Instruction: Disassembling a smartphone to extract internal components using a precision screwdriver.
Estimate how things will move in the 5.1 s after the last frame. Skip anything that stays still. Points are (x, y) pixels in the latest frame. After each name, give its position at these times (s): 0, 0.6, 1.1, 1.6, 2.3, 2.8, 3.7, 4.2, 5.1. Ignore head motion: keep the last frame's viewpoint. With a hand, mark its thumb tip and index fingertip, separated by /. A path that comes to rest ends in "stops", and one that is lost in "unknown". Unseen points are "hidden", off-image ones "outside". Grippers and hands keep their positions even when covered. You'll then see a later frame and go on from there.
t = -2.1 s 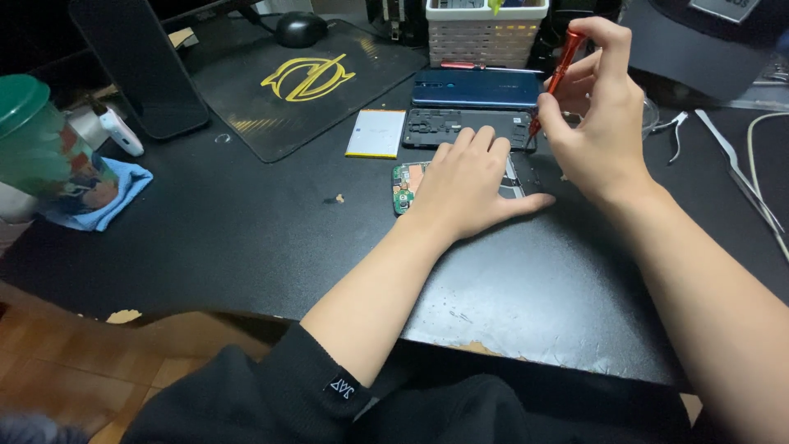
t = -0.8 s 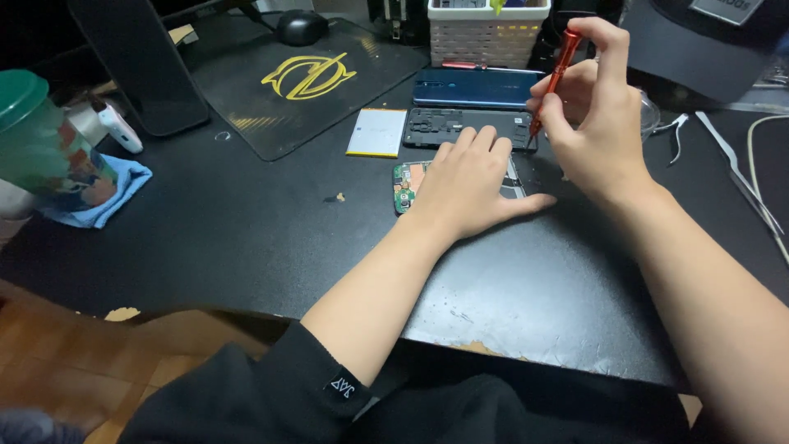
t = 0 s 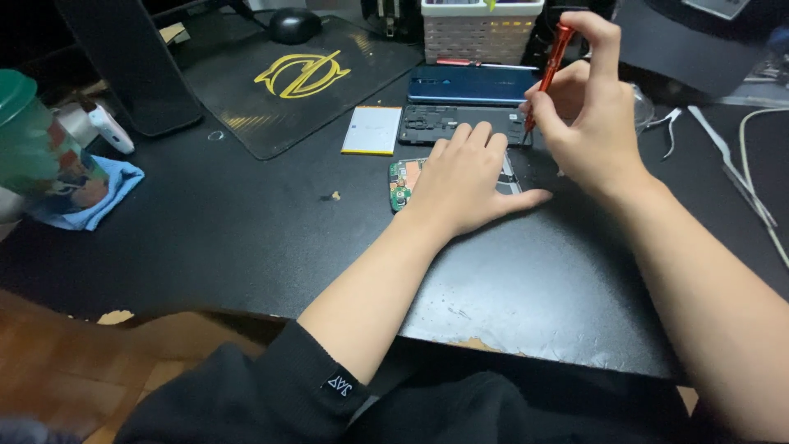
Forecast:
red precision screwdriver: (544, 84) (548, 83) (565, 71) (710, 22) (720, 31) (566, 85) (553, 98) (552, 102) (550, 105)
right hand: (536, 95)/(564, 23) (547, 94)/(569, 24) (562, 83)/(594, 9) (700, 27)/(722, 1) (711, 28)/(784, 7) (555, 88)/(595, 33) (539, 111)/(580, 50) (535, 113)/(577, 50) (523, 118)/(575, 59)

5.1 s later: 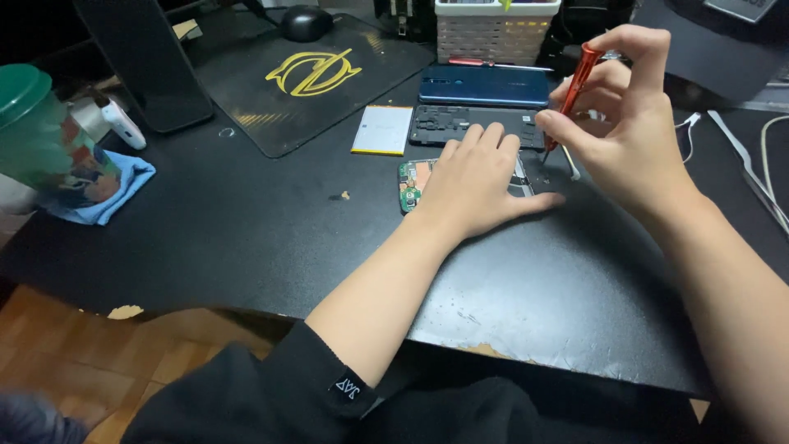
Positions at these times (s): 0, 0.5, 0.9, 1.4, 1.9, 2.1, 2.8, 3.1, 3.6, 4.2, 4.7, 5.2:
right hand: (539, 117)/(595, 57) (551, 113)/(591, 50) (554, 107)/(596, 55) (560, 109)/(597, 47) (565, 109)/(594, 51) (547, 112)/(598, 51) (567, 110)/(588, 50) (569, 109)/(591, 52) (553, 109)/(595, 53) (568, 106)/(591, 47) (556, 107)/(591, 46) (550, 108)/(600, 52)

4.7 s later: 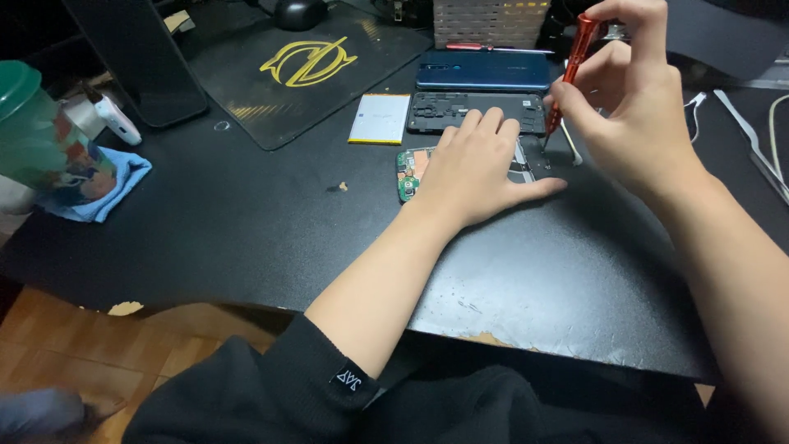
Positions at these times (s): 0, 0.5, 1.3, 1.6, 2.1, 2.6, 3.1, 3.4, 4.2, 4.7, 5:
right hand: (557, 88)/(592, 22) (550, 90)/(602, 28) (547, 92)/(589, 23) (560, 84)/(600, 25) (567, 77)/(613, 15) (560, 83)/(602, 25) (564, 79)/(607, 22) (563, 82)/(602, 23) (556, 90)/(607, 26) (557, 87)/(603, 28) (563, 86)/(596, 23)

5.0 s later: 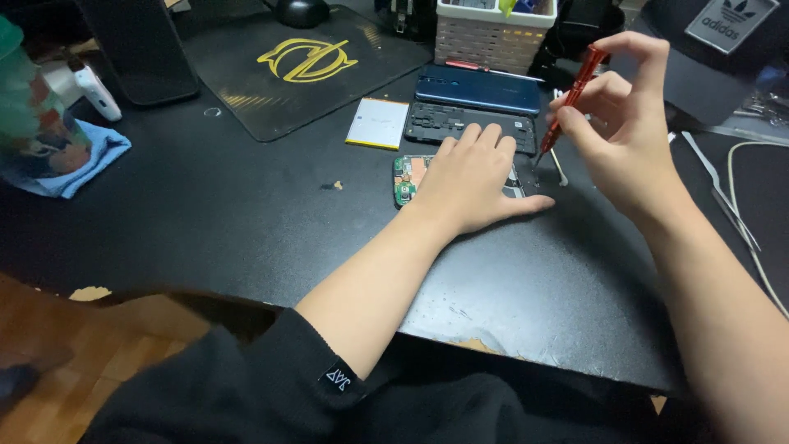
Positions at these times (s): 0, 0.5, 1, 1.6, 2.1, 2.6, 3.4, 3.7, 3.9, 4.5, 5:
red precision screwdriver: (567, 106) (568, 105) (563, 107) (597, 107) (568, 146) (553, 144) (639, 104) (672, 109) (671, 109) (631, 85) (585, 112)
right hand: (559, 110)/(595, 56) (555, 113)/(599, 56) (555, 116)/(590, 56) (567, 126)/(563, 129) (543, 169)/(549, 180) (541, 175)/(550, 183) (607, 121)/(618, 133) (638, 127)/(639, 135) (630, 127)/(637, 133) (642, 55)/(594, 61) (572, 93)/(617, 65)

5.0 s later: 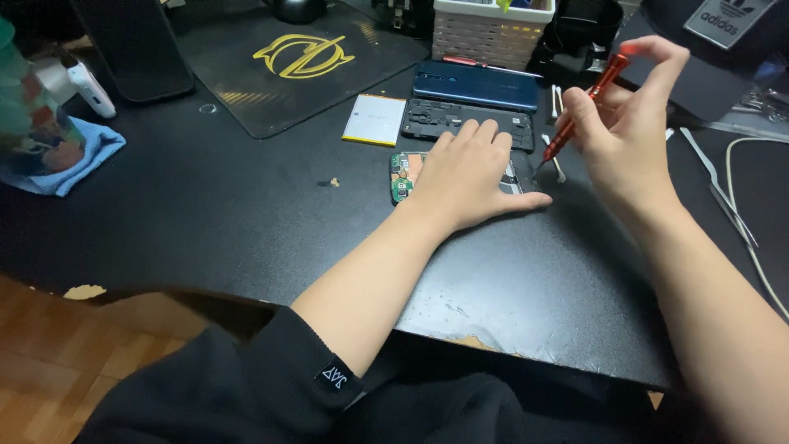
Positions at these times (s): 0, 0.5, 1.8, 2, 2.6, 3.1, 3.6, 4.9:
red precision screwdriver: (583, 107) (578, 111) (553, 112) (557, 109) (556, 117) (564, 112) (558, 112) (557, 112)
left hand: (550, 204)/(499, 161) (511, 159)/(497, 158) (516, 170)/(501, 156) (511, 168)/(498, 157) stops
right hand: (571, 89)/(616, 60) (566, 90)/(610, 64) (535, 119)/(572, 55) (549, 111)/(573, 57) (538, 114)/(583, 63) (560, 109)/(593, 68) (541, 113)/(581, 59) (554, 118)/(577, 59)

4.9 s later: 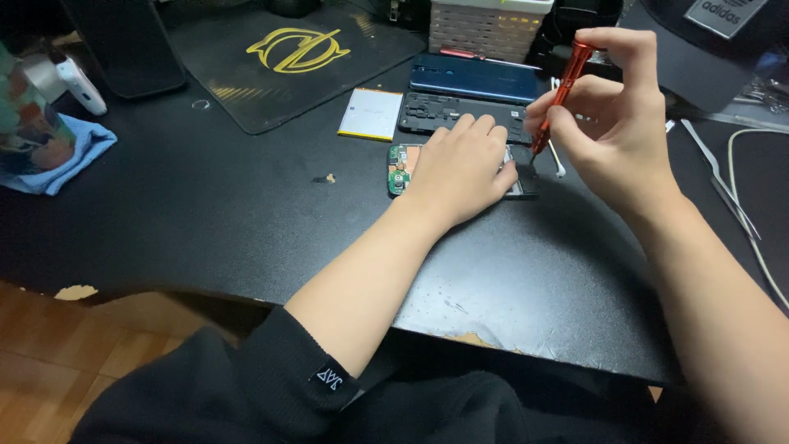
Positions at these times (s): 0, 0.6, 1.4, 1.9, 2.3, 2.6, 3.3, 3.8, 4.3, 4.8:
right hand: (555, 109)/(578, 47) (540, 108)/(587, 47) (542, 106)/(594, 47) (563, 102)/(589, 50) (539, 106)/(593, 49) (544, 106)/(586, 45) (531, 115)/(582, 50) (554, 113)/(582, 47) (536, 112)/(579, 44) (557, 102)/(583, 35)

